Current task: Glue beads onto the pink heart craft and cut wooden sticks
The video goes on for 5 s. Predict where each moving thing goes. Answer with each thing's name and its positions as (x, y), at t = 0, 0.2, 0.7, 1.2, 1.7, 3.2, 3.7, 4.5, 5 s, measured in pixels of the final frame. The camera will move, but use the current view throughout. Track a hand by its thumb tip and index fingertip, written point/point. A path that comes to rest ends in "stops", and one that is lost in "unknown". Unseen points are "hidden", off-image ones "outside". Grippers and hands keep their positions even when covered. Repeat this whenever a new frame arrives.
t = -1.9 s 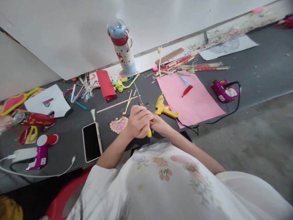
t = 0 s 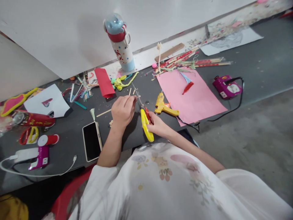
left hand: (135, 102)/(136, 98) (133, 103)/(134, 100) (131, 103)/(135, 100) (132, 102)/(134, 100) (133, 103)/(135, 100) (155, 131)/(151, 132) (152, 126)/(151, 125) (133, 102)/(134, 97) (134, 104)/(136, 101)

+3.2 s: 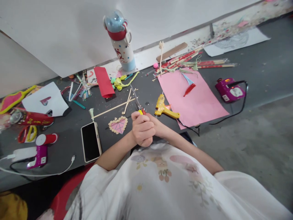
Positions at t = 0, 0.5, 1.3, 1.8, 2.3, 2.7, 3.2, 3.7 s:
scissors with one yellow and one red handle: (141, 111) (142, 110) (143, 115) stops
left hand: (155, 134)/(150, 135) (152, 129)/(150, 128) (132, 104)/(134, 99) (133, 106)/(136, 103) stops

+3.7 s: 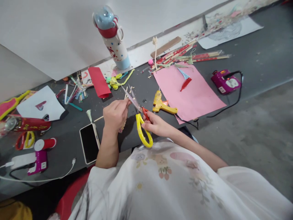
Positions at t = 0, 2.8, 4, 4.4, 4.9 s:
right hand: (139, 126)/(144, 121) (142, 120)/(144, 121) (140, 123)/(144, 120) (142, 123)/(143, 119) (139, 130)/(144, 120)

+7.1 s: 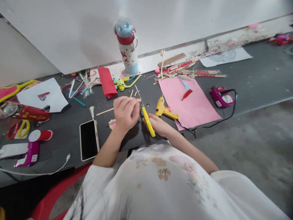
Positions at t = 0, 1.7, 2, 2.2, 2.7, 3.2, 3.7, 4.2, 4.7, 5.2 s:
scissors with one yellow and one red handle: (144, 111) (145, 113) (147, 111) (148, 111) (148, 108) (144, 103) (139, 103) (147, 95) (142, 96) (140, 98)
left hand: (137, 105)/(141, 101) (137, 107)/(137, 100) (140, 102)/(138, 99) (139, 101)/(139, 100) (138, 99)/(138, 98) (132, 95)/(133, 98) (131, 95)/(132, 99) (132, 95)/(134, 99) (133, 95)/(135, 100) (128, 95)/(129, 94)
right hand: (141, 119)/(145, 121) (141, 123)/(145, 120) (146, 119)/(147, 119) (147, 119)/(149, 120) (147, 116)/(152, 119) (144, 111)/(146, 114) (137, 108)/(143, 113) (143, 101)/(151, 104) (143, 103)/(149, 101) (141, 106)/(147, 101)

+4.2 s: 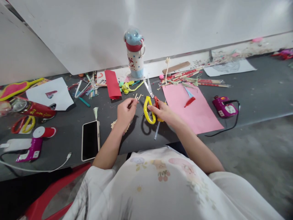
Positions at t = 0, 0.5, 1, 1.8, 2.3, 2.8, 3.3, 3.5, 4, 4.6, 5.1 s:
scissors with one yellow and one red handle: (151, 100) (146, 101) (143, 102) (144, 103) (151, 107) (147, 115) (147, 115) (147, 115) (148, 115) (152, 111) (150, 111)
long thin wooden stick: (126, 111) (125, 111) (122, 110) (120, 109) (122, 109) (126, 111) (126, 111) (126, 111) (125, 109) (129, 112) (132, 116)
left hand: (136, 99)/(138, 103) (138, 100)/(139, 104) (132, 99)/(134, 98) (129, 98)/(130, 99) (132, 99)/(132, 101) (139, 105)/(140, 106) (140, 105)/(140, 107) (140, 105)/(141, 107) (140, 105)/(140, 106) (143, 105)/(143, 107) (148, 109)/(144, 118)
right hand: (147, 106)/(154, 109) (147, 107)/(152, 106) (144, 111)/(150, 105) (150, 105)/(153, 107) (151, 114)/(154, 116) (145, 126)/(150, 121) (145, 126)/(151, 120) (145, 126)/(150, 120) (147, 124)/(152, 122) (148, 118)/(154, 119) (149, 118)/(152, 118)

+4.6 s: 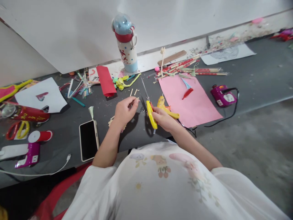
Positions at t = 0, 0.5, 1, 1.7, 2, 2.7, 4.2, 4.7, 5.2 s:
scissors with one yellow and one red handle: (149, 106) (147, 106) (145, 108) (147, 109) (146, 113) stops
long thin wooden stick: (125, 109) (128, 113) (128, 114) (127, 114) (121, 110) (121, 108) (120, 110) (120, 109) (118, 109)
left hand: (138, 101)/(139, 103) (144, 104)/(141, 114) (147, 107)/(142, 114) (144, 105)/(141, 112) (127, 96)/(133, 100) (134, 102)/(136, 104) (134, 102)/(136, 106) (134, 100)/(135, 99) (137, 102)/(136, 102)
right hand: (145, 114)/(151, 114) (146, 113)/(149, 114) (143, 113)/(146, 114) (144, 116)/(146, 113) (144, 121)/(145, 117) (143, 124)/(145, 117) (142, 128)/(145, 119) (142, 125)/(145, 120) (142, 124)/(145, 121)

